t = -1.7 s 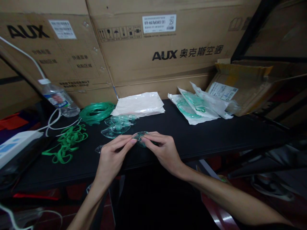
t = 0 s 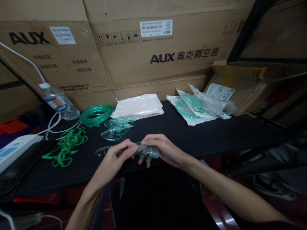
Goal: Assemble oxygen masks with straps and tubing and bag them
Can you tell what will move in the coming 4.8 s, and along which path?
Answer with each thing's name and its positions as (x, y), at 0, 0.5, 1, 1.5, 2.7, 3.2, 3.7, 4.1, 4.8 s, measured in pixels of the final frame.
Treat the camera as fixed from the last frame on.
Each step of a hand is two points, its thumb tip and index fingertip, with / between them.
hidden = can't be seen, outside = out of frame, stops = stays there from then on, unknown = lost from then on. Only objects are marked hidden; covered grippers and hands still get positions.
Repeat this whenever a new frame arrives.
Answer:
clear green oxygen mask: (146, 151) (138, 141) (138, 143) (139, 142) (139, 144) (140, 140) (147, 134) (162, 142) (157, 131)
green elastic strap: hidden hidden hidden hidden (69, 121) (71, 91) (75, 40) (149, 120) (150, 128)
left hand: (137, 146)/(137, 156) (129, 138)/(131, 144) (132, 141)/(137, 142) (135, 144)/(136, 146) (57, 107)/(57, 110) unknown
right hand: (141, 141)/(142, 149) (138, 149)/(136, 135) (140, 145)/(135, 136) (137, 149)/(134, 138) (137, 144)/(134, 139) (141, 138)/(136, 135) (151, 129)/(146, 129) (166, 137)/(159, 141) (160, 125)/(154, 131)

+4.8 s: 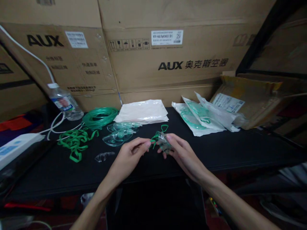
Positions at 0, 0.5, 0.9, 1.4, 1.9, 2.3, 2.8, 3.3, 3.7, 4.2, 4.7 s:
clear green oxygen mask: (163, 142) (166, 146) (161, 147) (160, 148) (163, 145) (164, 145) (163, 144) (163, 144) (162, 145) stops
green elastic strap: (155, 137) (157, 139) (157, 139) (162, 136) (161, 136) (161, 136) (166, 132) (170, 131) stops
left hand: (150, 144)/(153, 146) (150, 144)/(152, 148) (151, 147)/(153, 156) (151, 148)/(156, 146) (153, 149)/(157, 150) (156, 153)/(153, 155) (154, 151)/(157, 151) (154, 151)/(156, 150) (153, 149)/(155, 149) (153, 150)/(154, 149) (155, 154)/(157, 146)
right hand: (166, 136)/(159, 141) (169, 138)/(163, 145) (164, 142)/(160, 144) (163, 143)/(160, 145) (166, 138)/(160, 143) (168, 138)/(162, 142) (165, 141)/(159, 140) (164, 146)/(159, 139) (163, 147)/(158, 140) (159, 154)/(159, 142) (157, 156)/(158, 143)

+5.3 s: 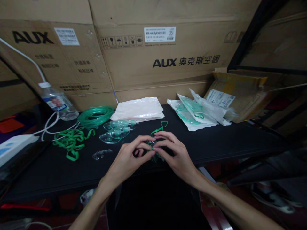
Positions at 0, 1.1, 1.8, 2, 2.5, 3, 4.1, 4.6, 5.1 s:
clear green oxygen mask: (154, 149) (154, 143) (168, 139) (169, 133) (171, 134) (170, 134) (169, 136) (179, 141) (165, 143)
green elastic strap: (160, 128) (157, 132) (153, 145) (151, 141) (140, 150) (139, 150) (152, 132) (158, 149) (150, 149)
left hand: (154, 152)/(154, 140) (149, 148)/(149, 142) (151, 150)/(153, 154) (149, 154)/(150, 154) (127, 147)/(133, 144) (128, 148)/(132, 144) (143, 133)/(147, 132) (146, 137)/(152, 129) (149, 139)/(154, 138)
right hand: (156, 149)/(153, 149) (161, 142)/(161, 142) (166, 149)/(164, 135) (167, 141)/(166, 131) (168, 141)/(167, 130) (167, 142)/(167, 132) (167, 148)/(164, 136) (186, 150)/(174, 144) (163, 152)/(159, 143)

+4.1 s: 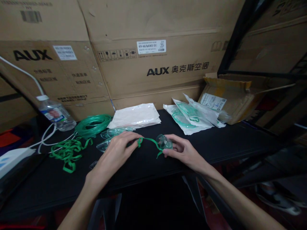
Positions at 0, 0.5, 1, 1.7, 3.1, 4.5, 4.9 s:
clear green oxygen mask: (165, 142) (173, 147) (160, 149) (161, 147) (159, 147) (156, 159) (156, 160)
green elastic strap: (148, 139) (154, 155) (146, 157) (155, 154) (146, 153) stops
left hand: (139, 140)/(144, 139) (143, 144)/(148, 135) (145, 146)/(151, 145) (150, 149)/(153, 146) (148, 147)/(151, 146) (154, 156)/(157, 149) (153, 158)/(156, 151)
right hand: (163, 154)/(160, 143) (180, 156)/(168, 150) (158, 159)/(155, 150) (162, 153)/(156, 147) (158, 156)/(158, 141) (157, 155)/(154, 153) (157, 155)/(153, 155)

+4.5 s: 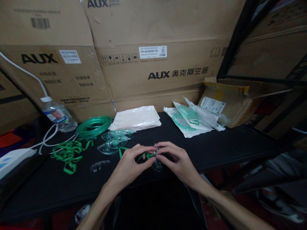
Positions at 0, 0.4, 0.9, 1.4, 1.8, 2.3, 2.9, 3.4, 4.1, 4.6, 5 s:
clear green oxygen mask: (156, 161) (157, 162) (151, 157) (150, 157) (158, 151) (169, 140) (170, 137) (166, 141) (158, 145) stops
green elastic strap: (144, 156) (145, 156) (143, 155) (142, 153) (148, 153) (146, 152) (146, 150) (141, 153) (139, 160) stops
left hand: (155, 159)/(158, 151) (153, 160)/(157, 154) (146, 157)/(150, 152) (146, 156)/(149, 153) (151, 155)/(154, 152) (138, 159)/(140, 153) (103, 138)/(105, 135) (106, 119)/(106, 115) (95, 119)/(94, 114) (104, 123)/(113, 123) (100, 116)/(107, 115)
right hand: (158, 157)/(155, 155) (158, 157)/(154, 157) (170, 149)/(166, 150) (170, 148)/(168, 150) (160, 151)/(157, 142) (167, 140)/(169, 135) (169, 137)/(170, 133) (165, 141)/(165, 135) (154, 138)/(151, 126) (112, 117)/(114, 115) (99, 117)/(102, 117)

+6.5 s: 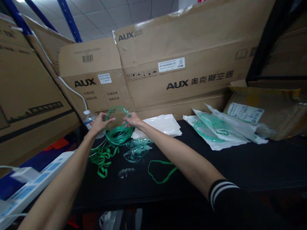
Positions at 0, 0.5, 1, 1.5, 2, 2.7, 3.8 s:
coil of green tubing: (118, 118) (119, 114) (117, 106) (118, 103) (132, 99) (163, 112) (174, 128)
left hand: (115, 119)/(109, 116) (108, 121)/(108, 121) (108, 121)/(110, 120) (105, 103)/(108, 105) (135, 109)/(129, 108) (158, 113)/(152, 109) (175, 114)/(177, 114)
right hand: (120, 118)/(121, 118) (122, 109)/(123, 108) (120, 102)/(121, 102) (129, 103)/(128, 104) (143, 94)/(140, 95) (172, 104)/(173, 114) (180, 118)/(178, 123)

